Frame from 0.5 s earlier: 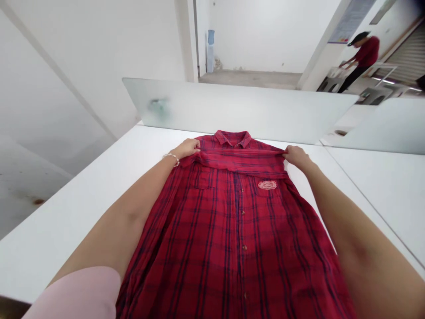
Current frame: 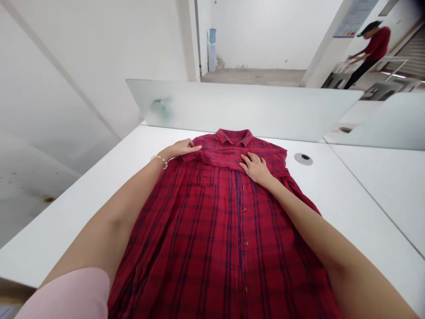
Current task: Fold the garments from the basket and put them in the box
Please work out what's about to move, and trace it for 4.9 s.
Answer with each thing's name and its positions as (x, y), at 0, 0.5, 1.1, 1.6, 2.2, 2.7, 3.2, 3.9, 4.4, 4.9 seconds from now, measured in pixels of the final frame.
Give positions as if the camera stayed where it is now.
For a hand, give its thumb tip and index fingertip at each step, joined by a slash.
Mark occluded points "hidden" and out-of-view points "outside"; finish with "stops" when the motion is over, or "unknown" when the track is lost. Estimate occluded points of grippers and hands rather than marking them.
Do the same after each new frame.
left hand: (200, 149)/(193, 149) (186, 143)/(184, 137) (181, 152)/(181, 144) (173, 167)/(176, 152) (159, 153)/(150, 146) (142, 179)/(153, 175) (141, 165)/(144, 161) (184, 129)/(181, 125) (201, 154)/(201, 151) (193, 151)/(193, 143)
right hand: (240, 163)/(241, 155) (242, 162)/(242, 155) (242, 162)/(242, 155) (242, 162)/(242, 154) (242, 162)/(242, 154) (243, 162)/(241, 155) (151, 219)/(159, 195) (250, 152)/(254, 157) (274, 143)/(279, 146) (281, 145)/(281, 143)

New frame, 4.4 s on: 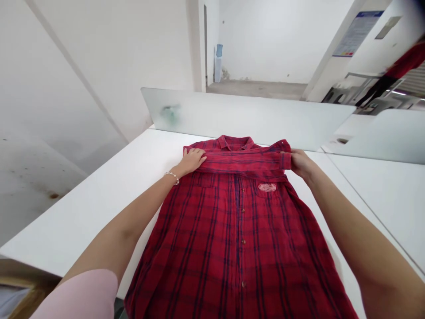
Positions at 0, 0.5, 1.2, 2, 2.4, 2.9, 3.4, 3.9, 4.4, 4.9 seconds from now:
red plaid shirt: (236, 226) (235, 229) (235, 227) (235, 229) (239, 221) (244, 204) (239, 260) (238, 278) (238, 276) (238, 270)
left hand: (204, 157)/(205, 154) (197, 154)/(197, 147) (196, 145)/(190, 140) (206, 147)/(200, 146) (205, 131)/(202, 125) (209, 105)/(202, 102) (145, 268)/(154, 276) (126, 279)/(149, 265) (129, 237)/(136, 227) (173, 218)/(178, 202)
right hand: (273, 150)/(277, 153) (280, 152)/(280, 150) (266, 152)/(270, 148) (262, 161)/(268, 158) (277, 145)/(281, 141) (309, 124)/(315, 117) outside outside outside/(359, 297) (312, 260)/(313, 246)

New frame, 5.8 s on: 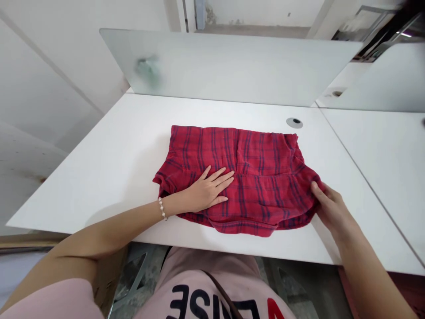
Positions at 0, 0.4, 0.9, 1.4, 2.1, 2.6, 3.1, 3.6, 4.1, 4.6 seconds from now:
red plaid shirt: (238, 179) (238, 182) (236, 186) (227, 181) (208, 164) (201, 169) (201, 170) (199, 168) (198, 168) (195, 170)
left hand: (227, 199)/(235, 181) (256, 170)/(258, 169) (309, 148)/(297, 143) (293, 159)/(296, 147) (232, 96)/(234, 87) (182, 132)/(180, 125) (170, 168)/(179, 157) (160, 159)/(160, 157) (171, 139)/(169, 144) (177, 147)/(178, 141)
right hand: (310, 179)/(302, 177) (303, 196)/(292, 187) (275, 208)/(281, 202) (267, 215)/(272, 210) (222, 207)/(215, 182) (184, 211)/(175, 199) (181, 211)/(174, 197) (180, 211)/(173, 198) (180, 212)/(173, 199) (179, 216)/(169, 205)

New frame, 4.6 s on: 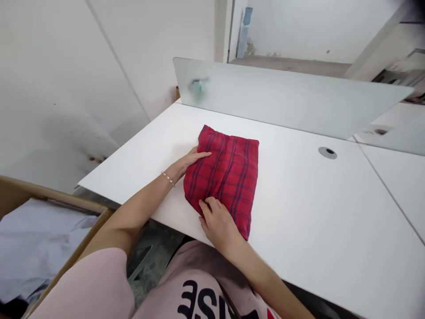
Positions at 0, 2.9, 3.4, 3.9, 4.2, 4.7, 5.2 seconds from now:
black cardigan with gold buttons: hidden hidden hidden (312, 210) (305, 208) (308, 212) (286, 216)
left hand: (214, 154)/(214, 149) (241, 225)/(246, 219) (244, 225)/(247, 219) (238, 219)/(242, 216) (256, 221)/(264, 221) (262, 207)/(262, 214) (233, 191)/(237, 190)

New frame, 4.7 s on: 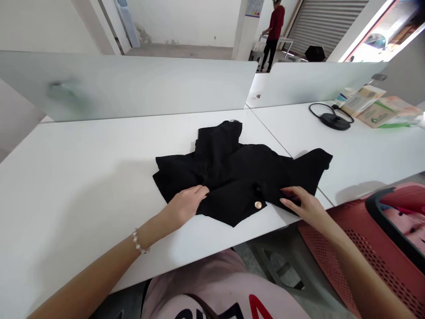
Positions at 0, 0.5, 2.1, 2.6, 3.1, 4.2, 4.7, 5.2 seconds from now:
black cardigan with gold buttons: (236, 175) (222, 189) (171, 190) (187, 176) (196, 167) (195, 178) (195, 178) (199, 175)
left hand: (200, 195)/(204, 200) (164, 198)/(171, 193) (55, 190)/(53, 185) unknown
right hand: (279, 199)/(279, 193) (249, 194)/(259, 196) (253, 124)/(247, 124) unknown

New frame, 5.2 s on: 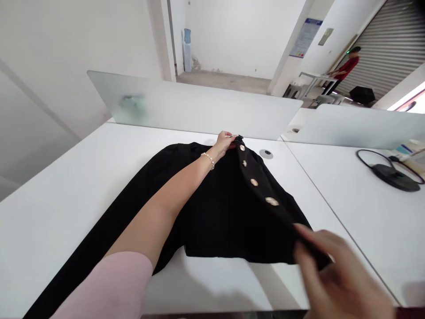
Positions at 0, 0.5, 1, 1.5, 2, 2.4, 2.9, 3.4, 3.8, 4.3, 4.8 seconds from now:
black cardigan with gold buttons: (219, 204) (213, 201) (211, 206) (211, 206) (210, 205) (211, 205) (210, 204) (204, 202) (203, 200) stops
left hand: (235, 136)/(231, 135) (216, 152)/(220, 149) (213, 151)/(215, 149) (215, 150)/(216, 150) (216, 148)/(215, 148) (216, 148)/(217, 150) (213, 148)/(213, 148) (195, 185)/(191, 178) (188, 179)/(190, 179) (192, 183)/(194, 182) (188, 179)/(197, 167)
right hand: (280, 243)/(274, 228) (209, 271)/(213, 263) (216, 162)/(218, 156) (216, 164)/(218, 158) (216, 164)/(217, 158) (216, 164)/(216, 159) (215, 164)/(216, 158) (215, 164)/(216, 158) (211, 165)/(210, 162) (196, 173)/(202, 179) (195, 178)/(199, 178)

